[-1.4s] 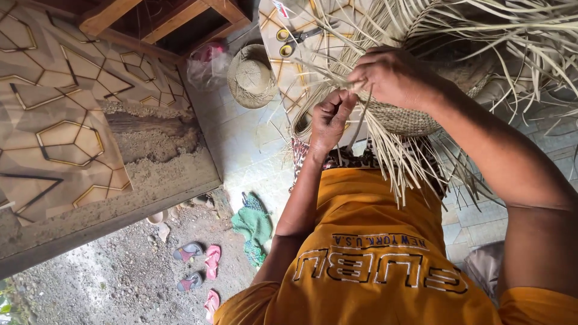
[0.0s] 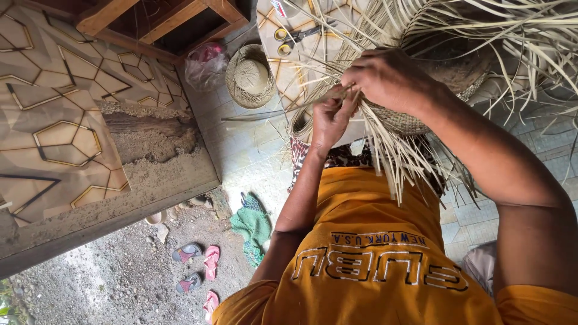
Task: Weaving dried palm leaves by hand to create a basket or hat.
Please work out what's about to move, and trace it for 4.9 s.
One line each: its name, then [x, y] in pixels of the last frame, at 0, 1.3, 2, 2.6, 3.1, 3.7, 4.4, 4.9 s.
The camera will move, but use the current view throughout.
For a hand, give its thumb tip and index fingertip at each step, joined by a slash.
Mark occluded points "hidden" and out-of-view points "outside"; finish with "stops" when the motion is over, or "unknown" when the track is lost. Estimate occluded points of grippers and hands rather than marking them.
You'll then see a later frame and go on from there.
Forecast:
left hand: [356, 100]/[358, 97] [355, 89]/[359, 83] [364, 90]/[366, 82] [362, 84]/[367, 80] [355, 91]/[363, 85] [361, 82]/[361, 90] [368, 78]/[360, 87] [368, 71]/[369, 73]
right hand: [360, 77]/[351, 80] [377, 79]/[361, 84] [366, 69]/[359, 69] [365, 66]/[360, 63] [378, 72]/[372, 75] [374, 69]/[374, 71] [381, 64]/[378, 69] [382, 63]/[381, 67]

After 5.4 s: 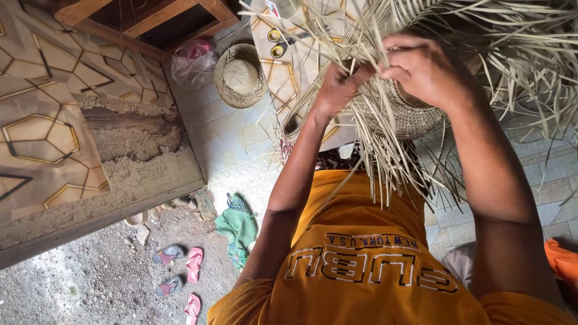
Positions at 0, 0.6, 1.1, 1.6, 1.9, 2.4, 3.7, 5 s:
partly woven palm leaf hat on wooden form: [413, 83] [412, 84] [413, 83] [415, 84] [416, 83] [419, 85] [425, 81] [430, 84]
left hand: [374, 74]/[376, 76] [375, 70]/[373, 76] [376, 72]/[360, 69] [380, 71]/[367, 77] [373, 68]/[360, 68] [382, 72]/[385, 65] [382, 72]/[383, 68] [343, 86]/[340, 102]
right hand: [382, 68]/[384, 70] [389, 61]/[389, 66] [388, 58]/[391, 65] [385, 51]/[391, 52] [390, 65]/[387, 60] [415, 49]/[407, 57] [365, 106]/[371, 107] [322, 136]/[315, 134]

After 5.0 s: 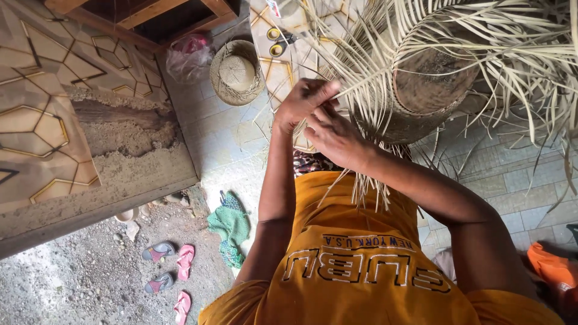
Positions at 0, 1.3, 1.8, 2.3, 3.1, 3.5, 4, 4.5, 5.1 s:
partly woven palm leaf hat on wooden form: [424, 83] [404, 83] [395, 87] [398, 89] [393, 86] [391, 86] [395, 88] stops
left hand: [339, 83]/[335, 99] [342, 105]/[346, 98] [340, 105]/[342, 102] [339, 107]/[341, 99] [339, 101]/[346, 100] [339, 99]/[346, 95] [344, 97]/[344, 99] [347, 95]/[352, 92] [352, 94]/[351, 101]
right hand: [316, 133]/[309, 131] [351, 82]/[345, 90] [375, 64]/[377, 69] [349, 91]/[350, 87] [357, 91]/[344, 96] [355, 90]/[353, 93] [362, 85]/[360, 90] [376, 75]/[371, 88] [372, 78]/[363, 84]

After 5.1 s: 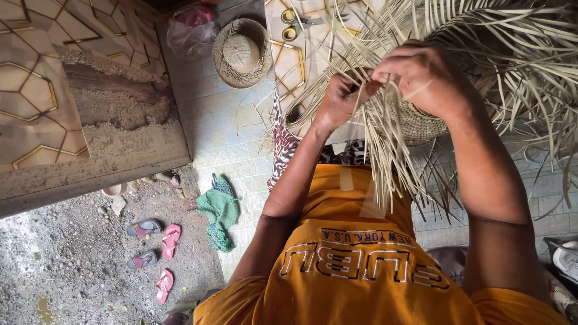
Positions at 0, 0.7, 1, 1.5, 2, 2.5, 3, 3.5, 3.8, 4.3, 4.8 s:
partly woven palm leaf hat on wooden form: [424, 87] [426, 87] [426, 88] [427, 89] [431, 89] [432, 87] [433, 85] stops
left hand: [375, 88]/[371, 95] [379, 84]/[377, 89] [385, 83]/[383, 87] [389, 79]/[385, 87] [391, 77]/[380, 89] [395, 71]/[396, 72] [400, 68]/[397, 71] [400, 66]/[399, 60] [400, 61]/[389, 75] [404, 64]/[387, 53] [407, 61]/[400, 61]
right hand: [395, 73]/[385, 78] [388, 70]/[398, 68] [397, 70]/[392, 69] [393, 62]/[396, 68] [404, 60]/[398, 63] [410, 57]/[405, 63] [411, 60]/[410, 58] [412, 56]/[412, 59] [415, 43]/[422, 48] [431, 62]/[429, 62] [404, 22]/[417, 19]

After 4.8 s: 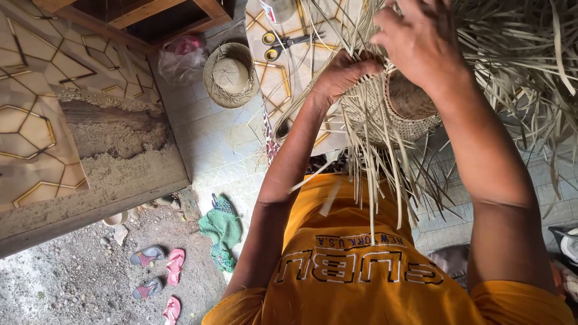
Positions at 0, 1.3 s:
left hand: [381, 69]/[376, 69] [344, 91]/[332, 84]
right hand: [372, 34]/[383, 30] [342, 165]/[335, 149]

